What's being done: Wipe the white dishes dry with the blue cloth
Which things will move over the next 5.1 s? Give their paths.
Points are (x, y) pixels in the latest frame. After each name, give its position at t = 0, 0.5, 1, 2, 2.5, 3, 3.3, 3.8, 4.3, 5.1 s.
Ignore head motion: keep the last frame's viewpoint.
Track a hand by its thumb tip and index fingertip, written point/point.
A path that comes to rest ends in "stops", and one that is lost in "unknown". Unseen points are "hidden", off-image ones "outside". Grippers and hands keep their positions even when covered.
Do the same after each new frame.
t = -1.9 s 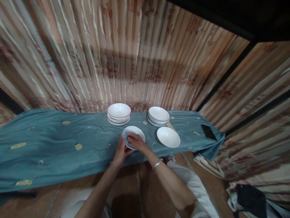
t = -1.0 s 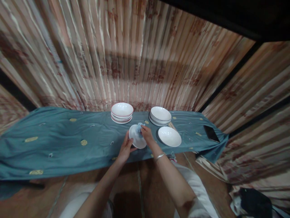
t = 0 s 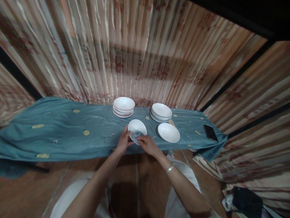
light blue wiping cloth: (138, 137) (143, 127) (133, 128) (141, 123) (130, 126) (131, 132) (137, 131) (135, 128) (133, 132) (130, 121)
right hand: (138, 141)/(134, 141) (140, 132)/(138, 131) (132, 133)/(128, 129) (140, 127)/(136, 125) (129, 130)/(126, 125) (132, 137)/(127, 138) (138, 138)/(135, 141) (135, 132)/(132, 131) (134, 136)/(129, 138) (133, 122)/(130, 119)

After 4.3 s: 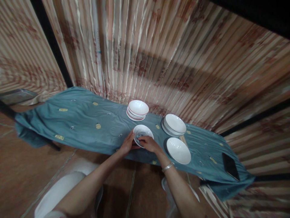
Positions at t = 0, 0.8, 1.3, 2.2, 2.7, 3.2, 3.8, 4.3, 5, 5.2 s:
light blue wiping cloth: (140, 137) (140, 126) (152, 133) (136, 141) (136, 133) (143, 130) (147, 140) (139, 133) (145, 138) (142, 141)
left hand: (135, 133)/(135, 130) (136, 134)/(136, 128) (137, 133)/(137, 129) (135, 132)/(136, 129) (135, 132)/(137, 130) (138, 135)/(136, 128) stops
right hand: (141, 142)/(135, 142) (143, 126)/(140, 123) (153, 134)/(151, 133) (137, 143)/(135, 139) (137, 133)/(133, 128) (145, 132)/(143, 127) (148, 144)/(145, 145) (140, 138)/(136, 135) (145, 143)/(142, 145) (143, 145)/(139, 145)

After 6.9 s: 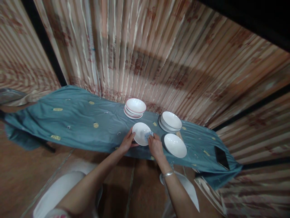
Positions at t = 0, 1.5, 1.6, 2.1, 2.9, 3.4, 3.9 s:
light blue wiping cloth: (149, 134) (136, 124) (138, 123) (144, 129) (136, 130) (141, 134) (139, 142)
right hand: (149, 138)/(148, 137) (137, 126)/(136, 122) (139, 126)/(138, 122) (147, 135)/(144, 131) (138, 133)/(134, 132) (143, 136)/(142, 138) (139, 142)/(136, 143)

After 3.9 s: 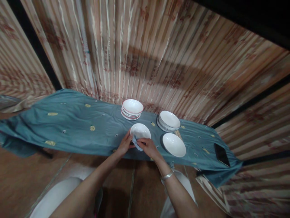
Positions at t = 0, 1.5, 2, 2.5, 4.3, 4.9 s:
small white bowl with red flower pattern: (140, 134) (137, 132) (139, 133) (139, 134) (131, 133) (130, 134)
light blue wiping cloth: (137, 144) (150, 145) (138, 126) (146, 121) (142, 126) (141, 130)
left hand: (134, 133)/(132, 128) (138, 138)/(138, 137) (139, 132)/(139, 132) (136, 128)/(137, 132) (123, 129)/(129, 126) (122, 130)/(128, 126)
right hand: (137, 143)/(135, 144) (156, 140)/(150, 141) (141, 133)/(139, 128) (146, 127)/(144, 121) (142, 130)/(139, 126) (136, 139)/(141, 131)

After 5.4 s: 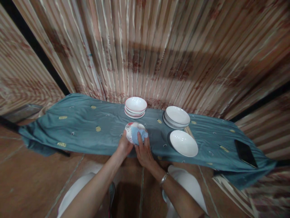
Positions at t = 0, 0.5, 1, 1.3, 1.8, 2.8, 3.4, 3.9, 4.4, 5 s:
small white bowl with red flower pattern: (135, 133) (139, 133) (139, 132) (139, 133) (138, 132) (139, 132) (142, 133) (142, 132) (138, 133) (137, 133)
light blue wiping cloth: (138, 134) (142, 127) (147, 125) (149, 131) (150, 136) (141, 131) (143, 127) (151, 135) (144, 146) (145, 138)
left hand: (126, 129)/(133, 125) (133, 127)/(138, 125) (133, 127)/(137, 124) (131, 128)/(136, 125) (129, 129)/(135, 125) (130, 129)/(136, 125) (137, 129)/(142, 130) (135, 128)/(138, 126) (130, 129)/(135, 125) (128, 129)/(136, 125)
right hand: (136, 145)/(138, 132) (143, 136)/(142, 126) (147, 131)/(145, 125) (151, 130)/(148, 128) (150, 135)/(147, 137) (142, 141)/(138, 131) (143, 125)/(139, 120) (151, 121)/(146, 121) (150, 131)/(147, 129) (141, 146)/(146, 136)

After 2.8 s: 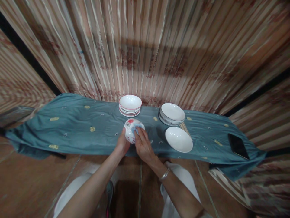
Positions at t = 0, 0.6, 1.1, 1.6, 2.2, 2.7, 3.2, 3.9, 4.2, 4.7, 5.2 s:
light blue wiping cloth: (136, 130) (137, 125) (147, 133) (140, 144) (141, 136) (128, 128) (129, 129) (139, 140) (142, 144) (143, 141) (135, 123)
left hand: (125, 128)/(131, 124) (132, 128)/(137, 128) (130, 127)/(133, 125) (124, 128)/(130, 124) (123, 128)/(131, 123) (122, 129)/(130, 125) (121, 130)/(131, 127) (124, 128)/(130, 124) (125, 130)/(129, 125) (126, 129)/(131, 126) (128, 129)/(131, 126)
right hand: (137, 140)/(133, 130) (137, 124)/(133, 118) (146, 119)/(141, 119) (146, 129)/(143, 127) (137, 145)/(141, 135) (129, 139)/(124, 130) (126, 143)/(121, 136) (139, 150)/(139, 138) (143, 143)/(144, 135) (145, 123)/(141, 125) (134, 118)/(132, 124)

